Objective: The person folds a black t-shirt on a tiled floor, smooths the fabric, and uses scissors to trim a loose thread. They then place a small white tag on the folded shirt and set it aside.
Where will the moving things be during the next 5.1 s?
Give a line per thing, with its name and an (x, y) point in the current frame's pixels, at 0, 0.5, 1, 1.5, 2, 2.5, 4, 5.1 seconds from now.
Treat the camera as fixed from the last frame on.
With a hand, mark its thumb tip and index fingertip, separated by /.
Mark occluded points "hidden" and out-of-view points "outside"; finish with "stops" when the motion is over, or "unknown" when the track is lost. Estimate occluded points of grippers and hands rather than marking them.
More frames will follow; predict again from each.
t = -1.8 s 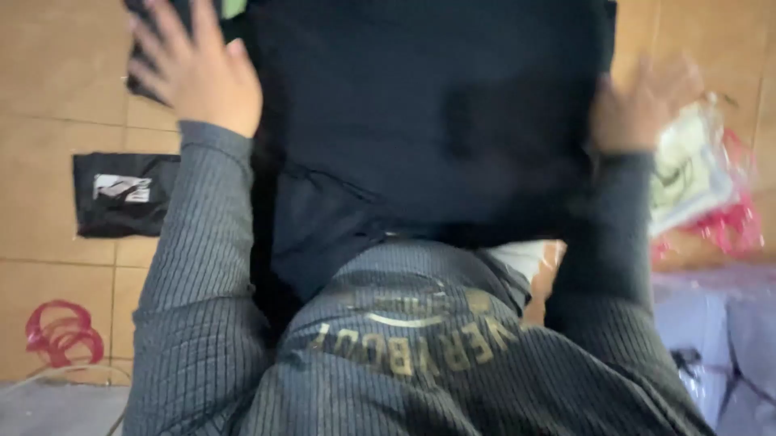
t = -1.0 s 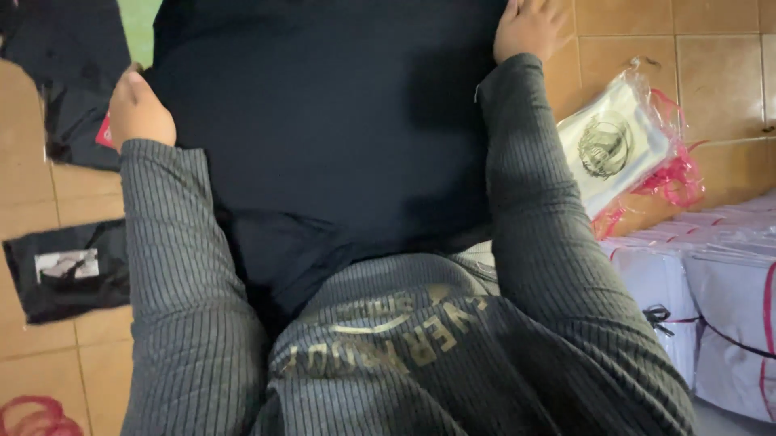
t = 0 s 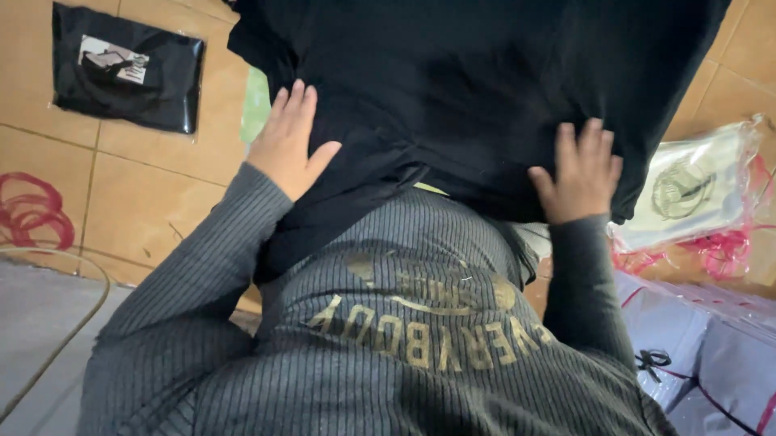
black long-sleeved shirt: (455, 79) (453, 81) (458, 87) (461, 80) (460, 81) (468, 82) (448, 82) (445, 107)
left hand: (336, 139)/(314, 91) (299, 129)/(298, 122) (275, 41)/(261, 77) (266, 25)/(256, 26) (255, 19)/(246, 23) (303, 29)/outside (248, 54)/(233, 35) (295, 138)/(279, 142)
right hand: (531, 170)/(566, 127) (486, 179)/(493, 157) (503, 146)/(508, 153) (502, 140)/(508, 153) (501, 141)/(507, 153) (501, 142)/(506, 155) (498, 158)/(504, 159) (519, 175)/(521, 168)

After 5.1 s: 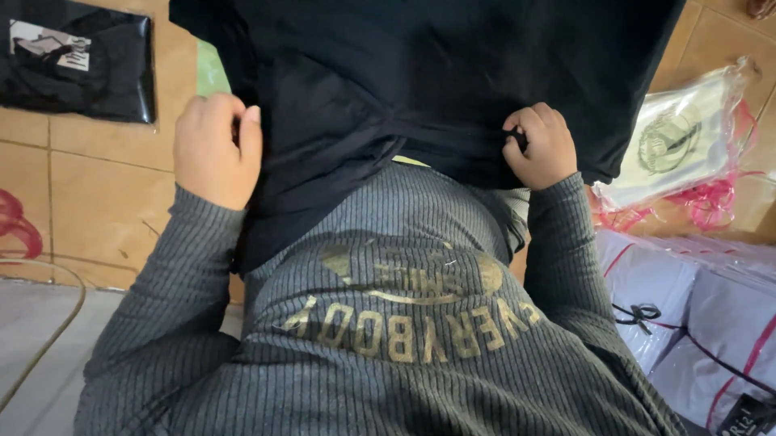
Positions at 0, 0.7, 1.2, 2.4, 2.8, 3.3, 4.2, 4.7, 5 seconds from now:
black long-sleeved shirt: (424, 67) (429, 49) (427, 47) (443, 27) (436, 23) (426, 30) (439, 41) (424, 35) (432, 15)
left hand: (262, 112)/(245, 117) (294, 151)/(275, 147) (278, 156)/(265, 160) outside outside outside (295, 15)/outside (347, 23)/outside (345, 29)/outside
right hand: (508, 137)/(510, 129) (507, 137)/(509, 125) (499, 132)/(509, 127) (657, 87)/(653, 93) (675, 84)/(663, 100) (661, 89)/(653, 96) (621, 96)/(653, 67) (602, 109)/(636, 77) (690, 126)/(658, 113)

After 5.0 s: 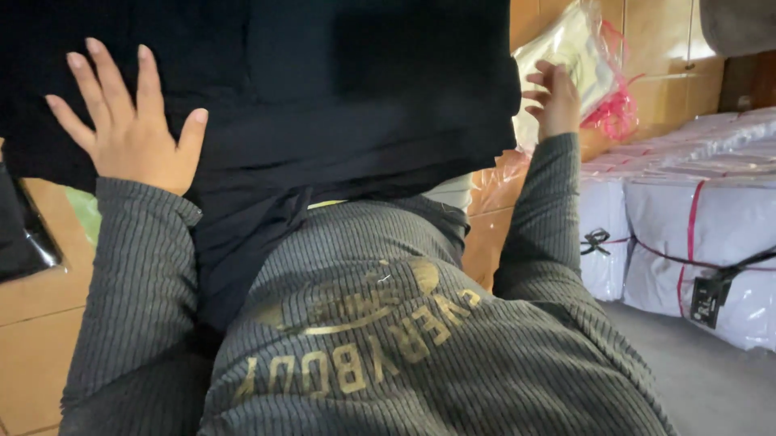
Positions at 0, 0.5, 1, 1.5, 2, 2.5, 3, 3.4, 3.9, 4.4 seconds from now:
black long-sleeved shirt: (279, 85) (279, 85) (279, 85) (279, 85) (277, 48) (277, 40) (288, 56) (288, 58) (288, 47) (293, 45)
left hand: (202, 111)/(142, 48) (210, 111)/(149, 48) (210, 109)/(148, 45) (174, 97)/(97, 37) (179, 99)/(91, 43) (157, 97)/(135, 92) (145, 107)/(140, 109) (149, 124)/(150, 108) (143, 119)/(162, 119) (175, 101)/(156, 115)
right hand: (559, 69)/(531, 65) (533, 77)/(548, 59) (531, 61)/(531, 80) (439, 13)/(424, 13) outside unknown

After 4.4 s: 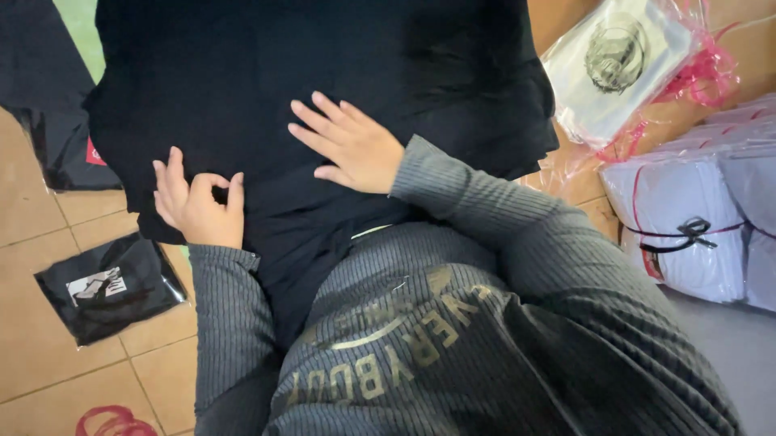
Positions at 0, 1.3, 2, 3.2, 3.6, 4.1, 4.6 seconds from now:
left hand: (237, 175)/(224, 190) (364, 134)/(352, 86) (351, 138)/(343, 76) (122, 146)/(103, 107) (177, 32)/(130, 1) (166, 40)/(135, 21) (140, 22)/(130, 52)
right hand: (311, 174)/(290, 124) (452, 44)/(459, 46) (345, 131)/(327, 74) (374, 49)/(361, 2) (367, 4)/outside outside outside

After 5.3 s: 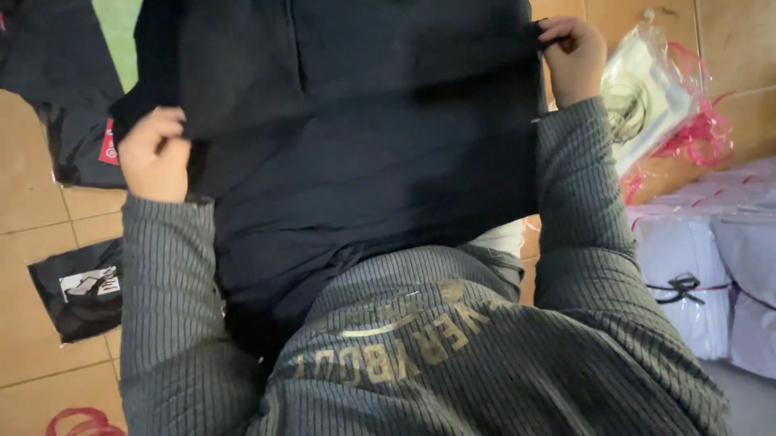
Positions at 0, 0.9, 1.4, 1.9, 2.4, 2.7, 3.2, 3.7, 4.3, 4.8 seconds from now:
black long-sleeved shirt: (352, 127) (341, 132) (324, 138) (330, 141) (319, 155) (322, 161) (341, 137) (344, 135) stops
left hand: (179, 141)/(183, 137) (211, 155)/(217, 160) (219, 161)/(221, 153) (222, 166)/(220, 152) (218, 162)/(226, 145) (210, 158)/(226, 161) (212, 140)/(205, 150) (223, 133)/(222, 113) (361, 153)/(359, 147) (378, 176)/(374, 124)
right hand: (547, 44)/(544, 40) (475, 79)/(486, 36) (407, 19)/(414, 3) outside (612, 48)/outside (546, 276)/(531, 274) (530, 81)/(532, 78) (528, 80)/(526, 97) (497, 112)/(509, 86) (498, 106)/(501, 92)

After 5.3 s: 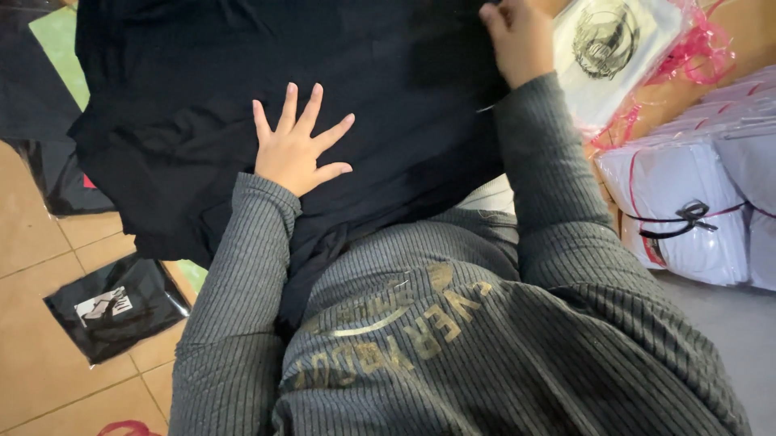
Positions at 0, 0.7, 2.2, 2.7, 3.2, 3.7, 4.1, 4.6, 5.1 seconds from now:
black long-sleeved shirt: (301, 107) (318, 113) (318, 115) (288, 112) (295, 104) (296, 105) (308, 116) (293, 114) (290, 108)
left hand: (349, 166)/(350, 115) (112, 94)/(117, 81) (106, 128)/(105, 113) (96, 135)/(66, 92) (326, 134)/(279, 75) (314, 130)/(277, 82) (277, 109)/(221, 79) (246, 112)/(174, 87) (316, 135)/(276, 81)
right hand: (486, 7)/(495, 23) outside outside outside (358, 110)/(353, 55) (516, 4)/outside (523, 4)/outside (489, 23)/(495, 45) (472, 25)/(502, 24)

